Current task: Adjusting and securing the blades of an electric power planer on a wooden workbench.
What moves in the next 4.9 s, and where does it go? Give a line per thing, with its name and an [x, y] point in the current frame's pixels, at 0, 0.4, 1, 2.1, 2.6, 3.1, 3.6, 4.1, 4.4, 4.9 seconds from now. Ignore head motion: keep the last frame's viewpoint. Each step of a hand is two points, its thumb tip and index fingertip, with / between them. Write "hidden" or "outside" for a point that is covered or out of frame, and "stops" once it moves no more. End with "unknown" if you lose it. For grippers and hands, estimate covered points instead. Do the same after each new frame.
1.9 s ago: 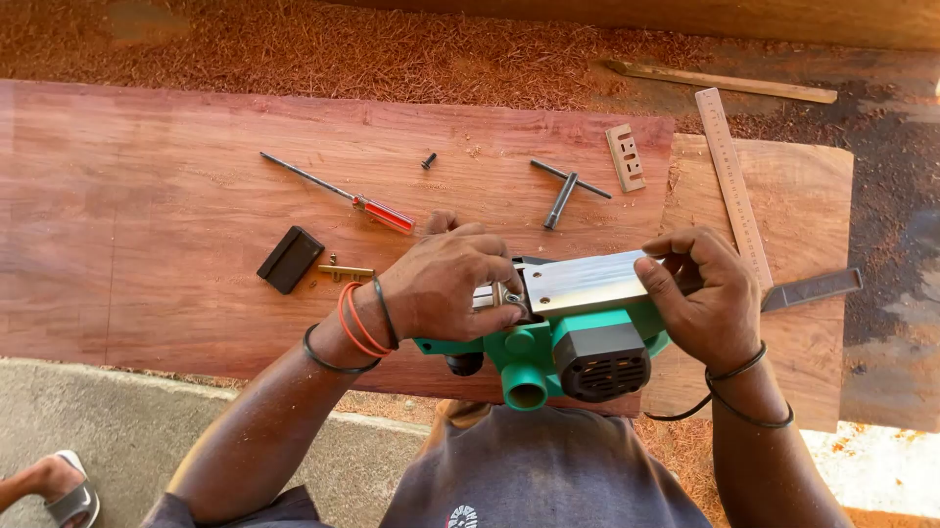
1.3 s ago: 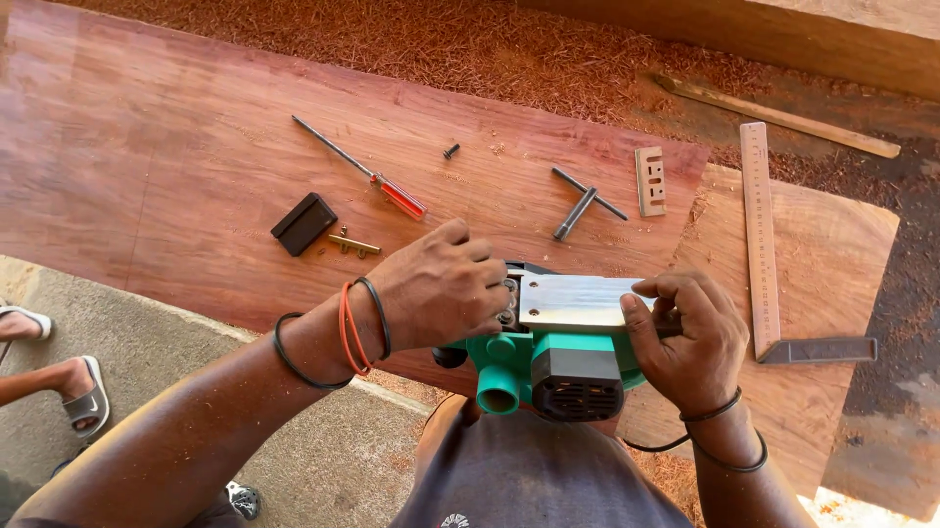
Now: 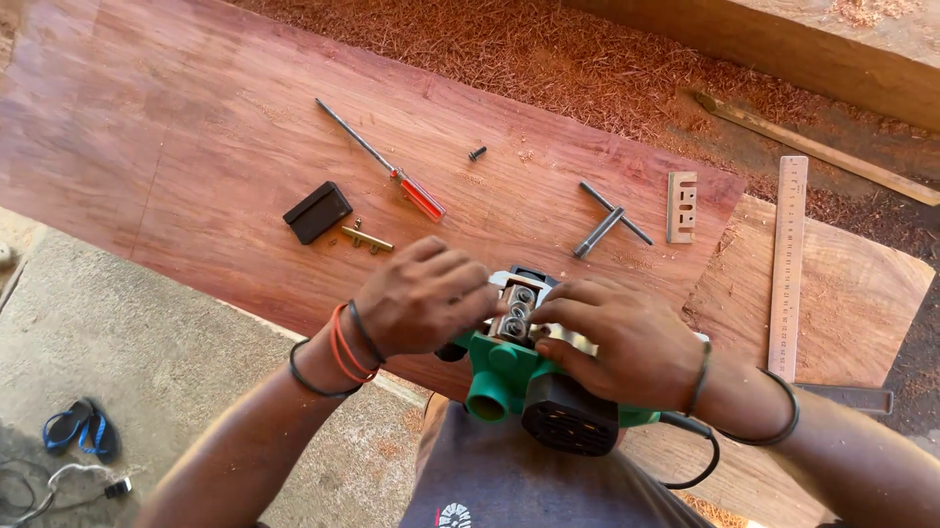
green electric power planer: [546, 362] [532, 358] [531, 347] [536, 342] [536, 347] [537, 344] [544, 340] [543, 352] [537, 353] [535, 353]
left hand: [503, 313]/[485, 298] [466, 305]/[454, 297] [475, 325]/[471, 302] [480, 327]/[475, 305] [483, 331]/[489, 308] [484, 334]/[491, 314] [472, 316]/[481, 288] [506, 351]/[512, 290] [505, 354]/[515, 290] [505, 356]/[513, 300]
right hand: [544, 353]/[535, 327] [512, 355]/[518, 309] [534, 354]/[542, 307] [537, 359]/[520, 338] [546, 353]/[538, 320] [522, 348]/[526, 320] [526, 344]/[543, 304] [526, 348]/[545, 312] stops

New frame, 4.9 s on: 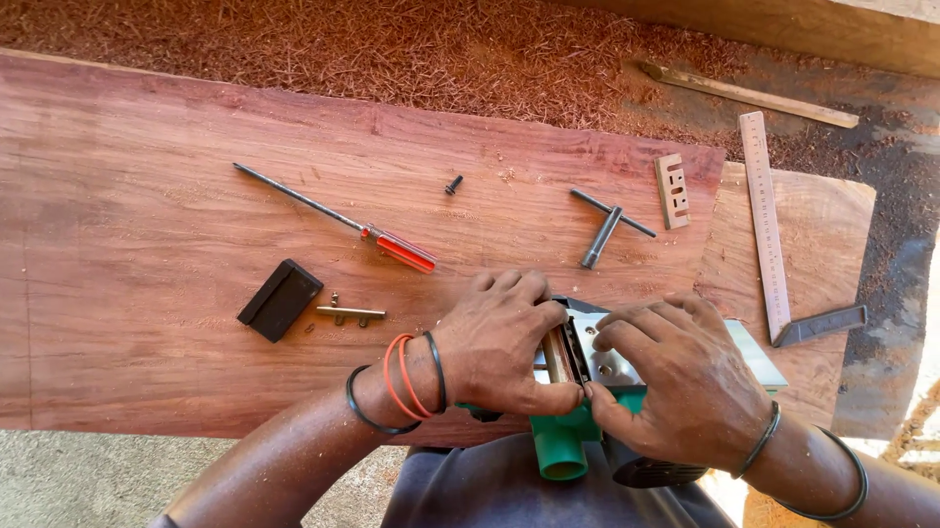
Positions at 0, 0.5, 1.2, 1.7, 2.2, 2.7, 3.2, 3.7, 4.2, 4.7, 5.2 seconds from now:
green electric power planer: [602, 389] [615, 384] [614, 379] [606, 371] [580, 377] [594, 378] [610, 374] [621, 377] stops
slotted metal planer blade: [673, 191] [673, 191] [676, 199] [583, 334] [560, 341] [560, 337] [566, 333] [574, 338] stops
left hand: [573, 402]/[549, 331] [576, 393]/[548, 330] [576, 392]/[549, 330] [578, 386]/[529, 310] [569, 382]/[522, 323] [574, 375]/[527, 322] [574, 381]/[530, 330] [569, 420]/[544, 287] [571, 410]/[561, 291] [572, 399]/[551, 293] [567, 396]/[569, 295]
right hand: [595, 393]/[600, 342] [665, 232]/[681, 148] [671, 245]/[690, 167] [610, 371]/[572, 316] [586, 368]/[561, 319] [572, 375]/[556, 310] [572, 368]/[558, 303] [572, 379]/[555, 300] [577, 389]/[553, 303] [580, 381]/[553, 311] [579, 383]/[557, 313]

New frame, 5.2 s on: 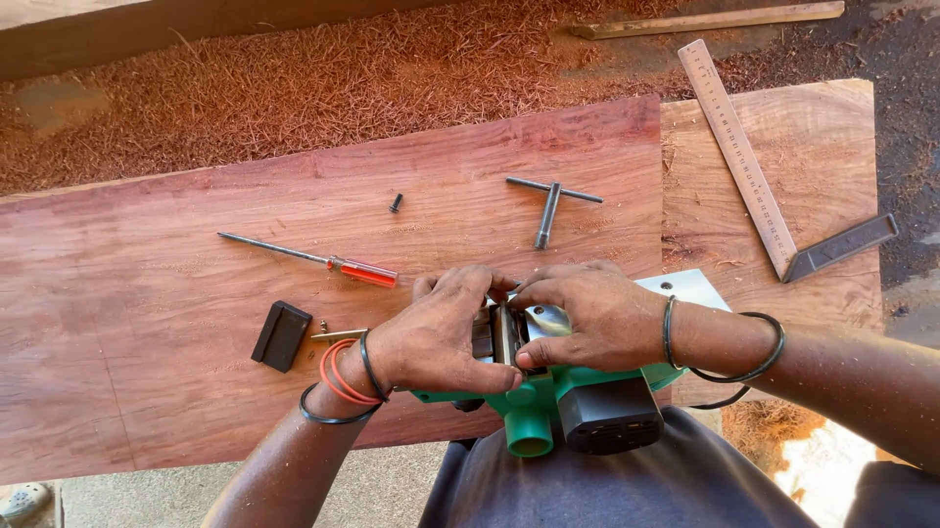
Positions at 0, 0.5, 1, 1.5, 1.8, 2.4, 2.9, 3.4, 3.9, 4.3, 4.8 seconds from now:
green electric power planer: [567, 364] [559, 363] [556, 360] [557, 357] [556, 354] [557, 354] [557, 357] [553, 357] [548, 358] [546, 360] [540, 362]
left hand: [508, 385]/[513, 288] [497, 380]/[499, 290] [503, 382]/[502, 296] [504, 382]/[497, 309] [500, 372]/[497, 310] [500, 375]/[497, 313] [499, 374]/[495, 315] [491, 380]/[488, 321] [487, 381]/[487, 318] [487, 379]/[481, 304] [484, 383]/[478, 310]
right hand: [527, 370]/[512, 306] [558, 373]/[540, 309] [551, 375]/[531, 313] [533, 383]/[515, 340] [549, 376]/[510, 336] [554, 377]/[511, 341] [544, 379]/[524, 349] [538, 369]/[530, 341] [520, 377]/[507, 345] [515, 380]/[504, 351] [522, 386]/[504, 351]

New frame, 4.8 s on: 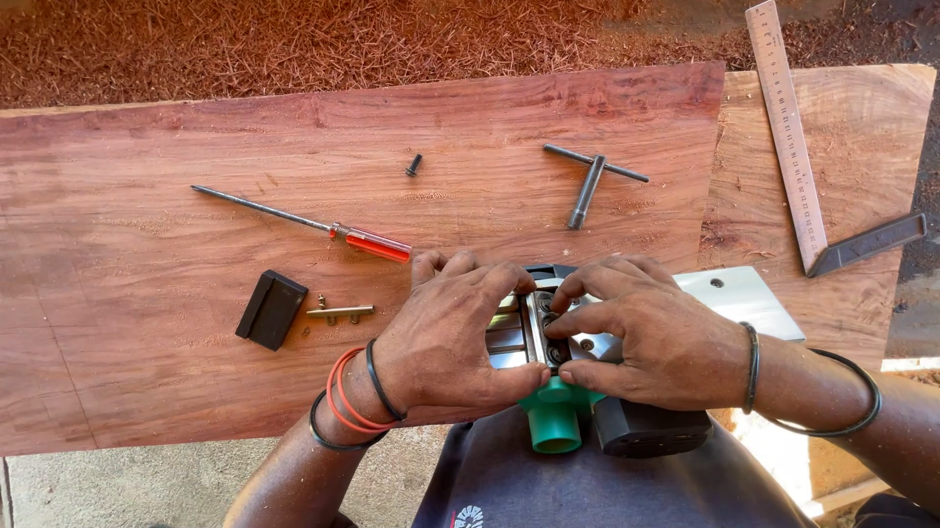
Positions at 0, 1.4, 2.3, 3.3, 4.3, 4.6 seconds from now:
right hand: [572, 382]/[549, 339] [567, 370]/[547, 338] [572, 377]/[542, 336] [571, 370]/[564, 327] stops

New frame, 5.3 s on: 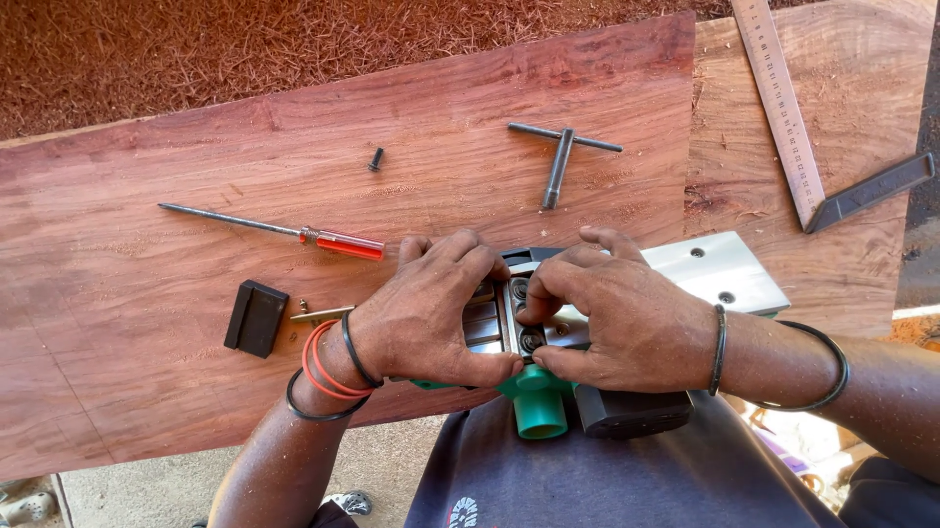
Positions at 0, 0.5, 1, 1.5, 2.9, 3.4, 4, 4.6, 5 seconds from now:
left hand: [508, 374]/[503, 280] [513, 372]/[505, 276] [510, 376]/[501, 281] [506, 379]/[494, 292] [506, 379]/[503, 276] [506, 373]/[494, 284] [509, 377]/[490, 285] [505, 373]/[486, 283] [503, 371]/[483, 280]

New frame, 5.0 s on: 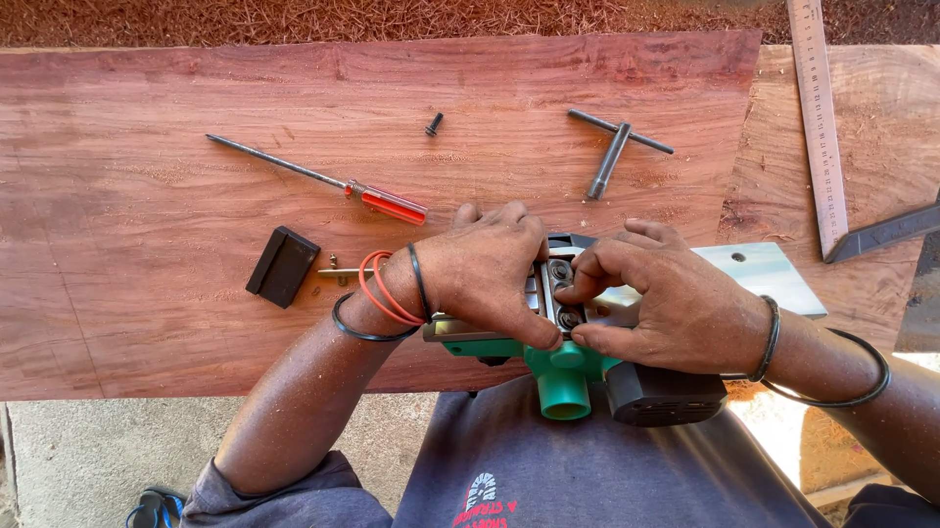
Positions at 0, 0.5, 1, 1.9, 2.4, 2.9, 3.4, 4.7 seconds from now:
left hand: [539, 348]/[520, 261] [544, 347]/[524, 264] [546, 349]/[526, 262] [543, 351]/[528, 262] [530, 342]/[543, 264] [561, 352]/[549, 267] [563, 349]/[544, 266] [558, 351]/[538, 266]
right hand: [587, 341]/[581, 301] [588, 339]/[579, 301] [587, 340]/[580, 300] [589, 341]/[582, 305] [619, 328]/[579, 305] [626, 332]/[576, 304] [628, 335]/[574, 306] [573, 289]/[560, 272]

